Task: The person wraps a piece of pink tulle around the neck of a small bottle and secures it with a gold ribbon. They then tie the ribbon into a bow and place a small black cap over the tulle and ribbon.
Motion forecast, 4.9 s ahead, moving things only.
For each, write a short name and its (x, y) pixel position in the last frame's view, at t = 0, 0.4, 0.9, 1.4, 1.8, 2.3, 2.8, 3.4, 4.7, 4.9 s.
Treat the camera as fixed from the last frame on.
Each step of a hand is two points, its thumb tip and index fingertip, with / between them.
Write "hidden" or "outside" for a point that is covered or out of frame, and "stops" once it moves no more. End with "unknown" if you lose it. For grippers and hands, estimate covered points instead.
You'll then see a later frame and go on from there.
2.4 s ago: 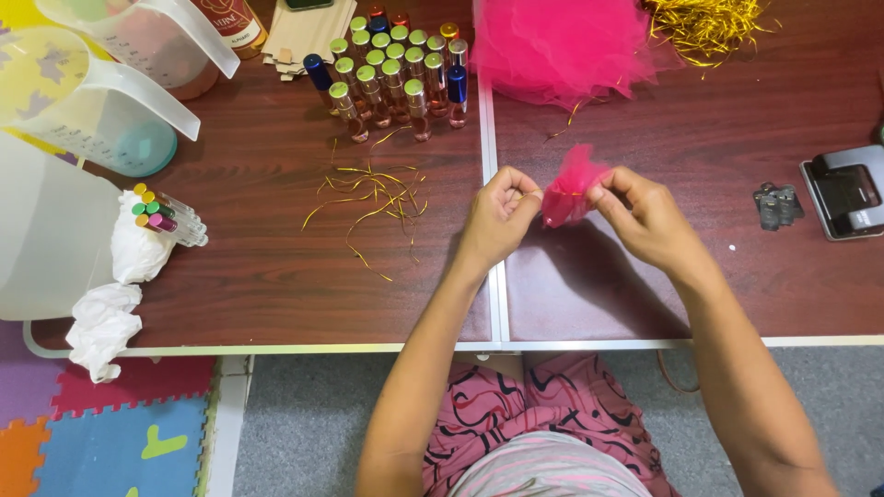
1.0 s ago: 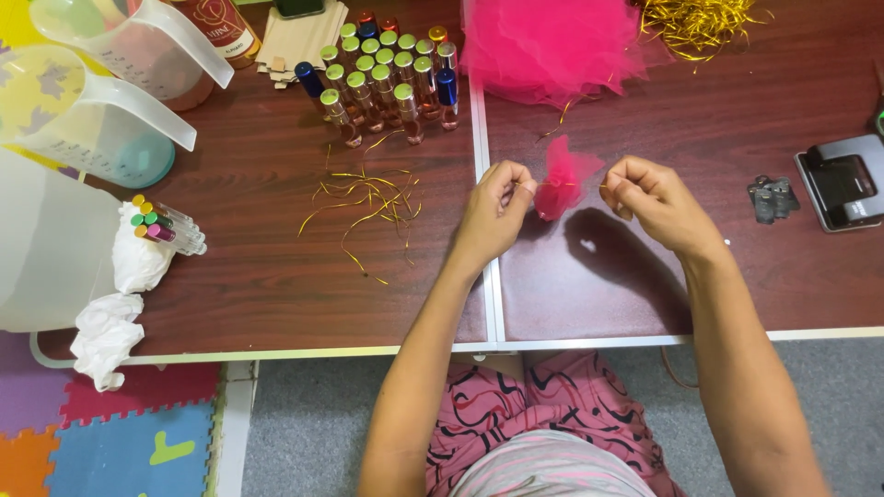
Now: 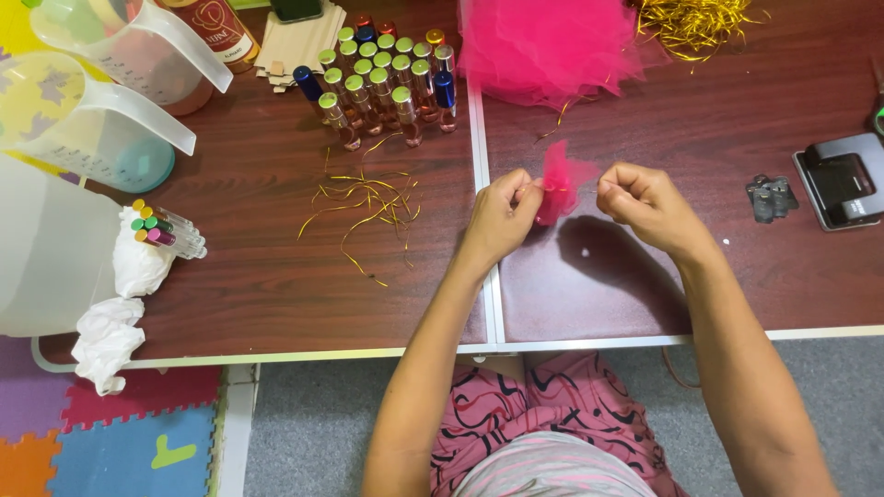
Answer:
small black tag: hidden hidden hidden hidden hidden (787, 215) (768, 216) (597, 240) (583, 227) (584, 225)
left hand: (538, 187)/(524, 205) (535, 183)/(514, 203) (543, 181)/(527, 201) (537, 178)/(533, 200) (513, 191)/(519, 188) (509, 268)/(493, 224) (544, 293)/(542, 264) (561, 253)/(557, 232) (575, 240)/(566, 222) (576, 229)/(569, 225)
right hand: (599, 185)/(600, 203) (600, 181)/(599, 197) (591, 172)/(590, 185) (597, 184)/(594, 195) (621, 183)/(606, 192) (759, 207)/(778, 216) (756, 219)/(763, 223) (601, 248)/(608, 236) (588, 234)/(601, 227) (588, 231)/(601, 224)

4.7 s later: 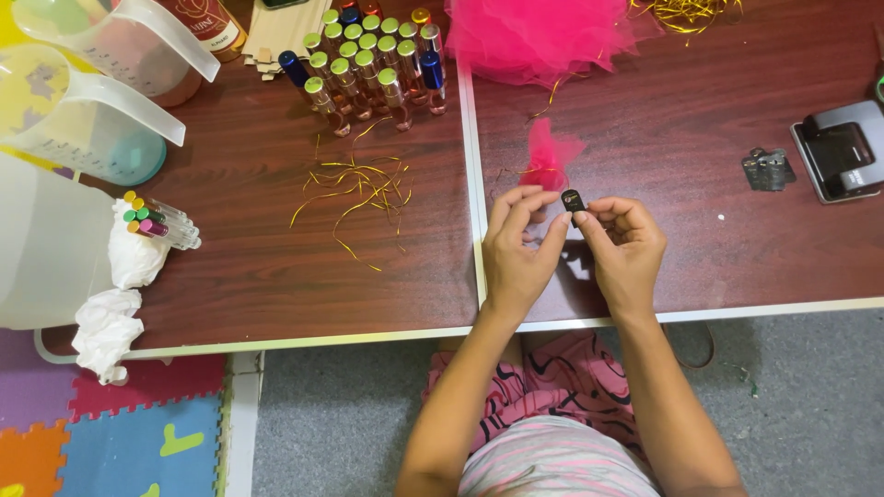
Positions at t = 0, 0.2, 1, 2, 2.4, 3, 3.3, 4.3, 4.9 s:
small black tag: (573, 204) (575, 202) (572, 196) (568, 189) (558, 190) (553, 180) (544, 185) (538, 190) (537, 189)
left hand: (563, 216)/(554, 198) (564, 205)/(557, 201) (563, 193)/(551, 182) (547, 190)/(543, 183) (543, 199)/(537, 192) (544, 206)/(536, 203) (545, 205)/(540, 200) (528, 189)/(519, 179) (524, 198)/(524, 195)
right hand: (579, 211)/(591, 204) (578, 208)/(592, 200) (577, 203)/(589, 195) (574, 195)/(585, 187) (566, 190)/(574, 180) (556, 183)/(571, 171) (553, 192)/(546, 191) (546, 182)/(541, 181) (561, 173)/(561, 169)

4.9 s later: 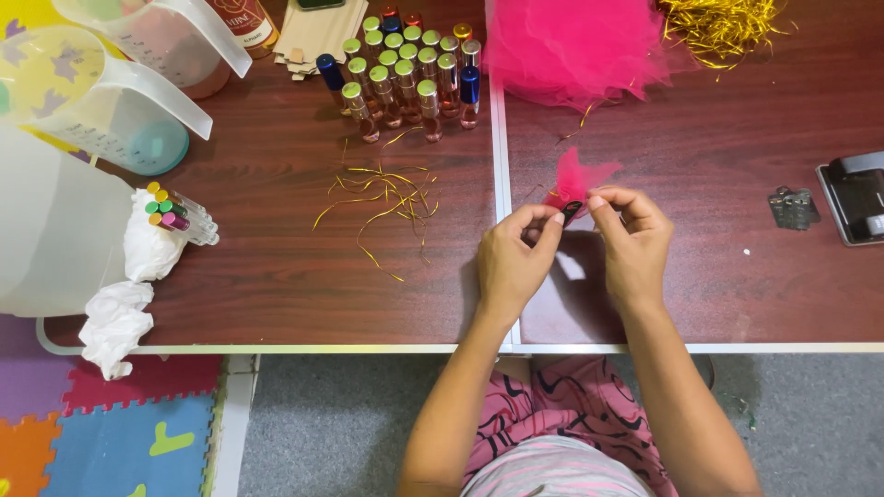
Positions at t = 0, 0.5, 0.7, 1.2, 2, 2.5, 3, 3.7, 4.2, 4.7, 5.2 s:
gold ribbon: (569, 200) (571, 194) (573, 194) (572, 196) (569, 195) (576, 212) (566, 218) (560, 217) stops
left hand: (558, 221)/(558, 217) (549, 195)/(547, 185) (551, 181)/(555, 174) (555, 176)/(562, 168) (561, 177)/(558, 167) (559, 216)/(557, 213) (564, 228)/(561, 227) (559, 232)/(557, 225) (560, 234)/(562, 222) (547, 229)/(559, 212) (554, 223)/(559, 216)
right hand: (595, 198)/(595, 194) (599, 185)/(597, 185) (599, 183)/(597, 183) (592, 181)/(593, 183) (597, 184)/(606, 179) (587, 215)/(589, 212) (580, 210)/(571, 209) (579, 206)/(570, 214) (571, 212)/(563, 215) stops

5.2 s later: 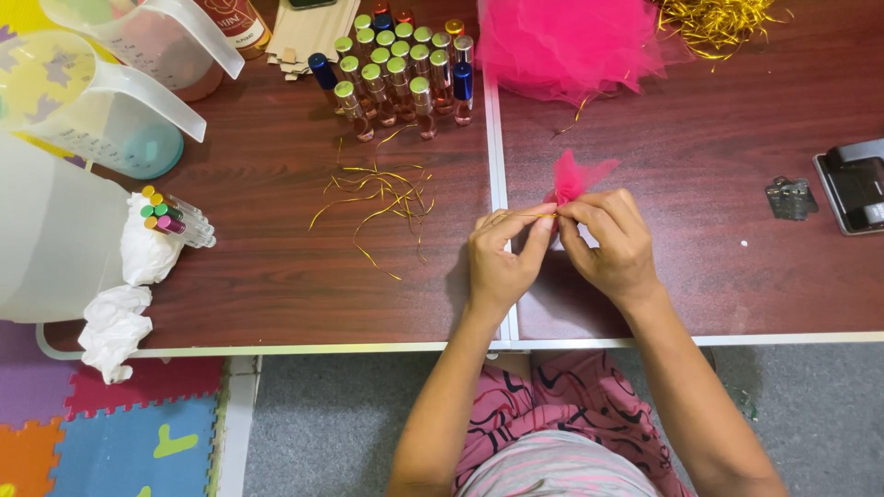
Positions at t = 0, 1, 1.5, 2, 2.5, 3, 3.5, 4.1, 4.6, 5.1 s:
right hand: (564, 210)/(559, 212) (571, 209)/(571, 211) (575, 222)/(569, 225) (562, 224)/(560, 224) (569, 223)/(573, 227) (561, 233)/(545, 232) (575, 222)/(557, 210) (581, 212)/(572, 213) stops

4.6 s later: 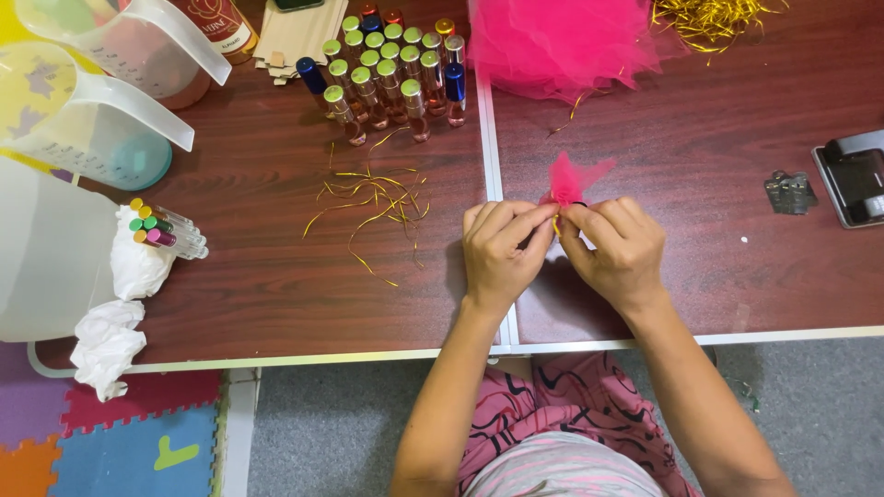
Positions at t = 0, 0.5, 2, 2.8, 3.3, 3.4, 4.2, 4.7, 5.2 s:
right hand: (578, 211)/(567, 217) (577, 208)/(568, 215) (578, 208)/(567, 215) (570, 219)/(579, 214) (578, 212)/(572, 214) (580, 211)/(570, 212) (584, 212)/(569, 207) (595, 211)/(578, 207) (590, 208)/(585, 207)

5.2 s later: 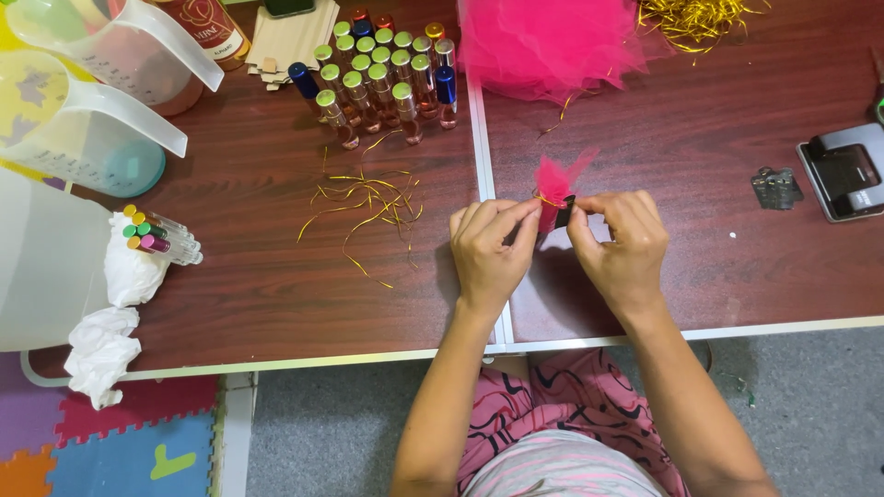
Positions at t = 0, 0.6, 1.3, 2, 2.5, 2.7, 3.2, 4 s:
small bottle wrapped in pink tulle: (552, 196) (550, 197) (552, 198) (549, 200) (552, 200) (556, 197) (761, 82) outside
gold ribbon: (552, 203) (554, 203) (556, 204) (559, 211) (562, 214) (563, 215) (756, 99) outside
small black tag: (565, 211) (568, 209) (570, 211) (566, 213) (570, 219) (570, 218) (757, 109) outside
left hand: (538, 210)/(539, 205) (528, 209)/(531, 204) (530, 209)/(532, 203) (491, 222)/(507, 202) (511, 224)/(521, 197) (516, 226)/(524, 195) (631, 322)/(620, 284) (644, 326)/(624, 293)
right hand: (582, 207)/(577, 205) (598, 206)/(593, 205) (598, 211)/(595, 208) (592, 225)/(598, 190) (531, 234)/(551, 206) (538, 234)/(554, 209) (691, 135)/(706, 121) (839, 76)/(856, 70)

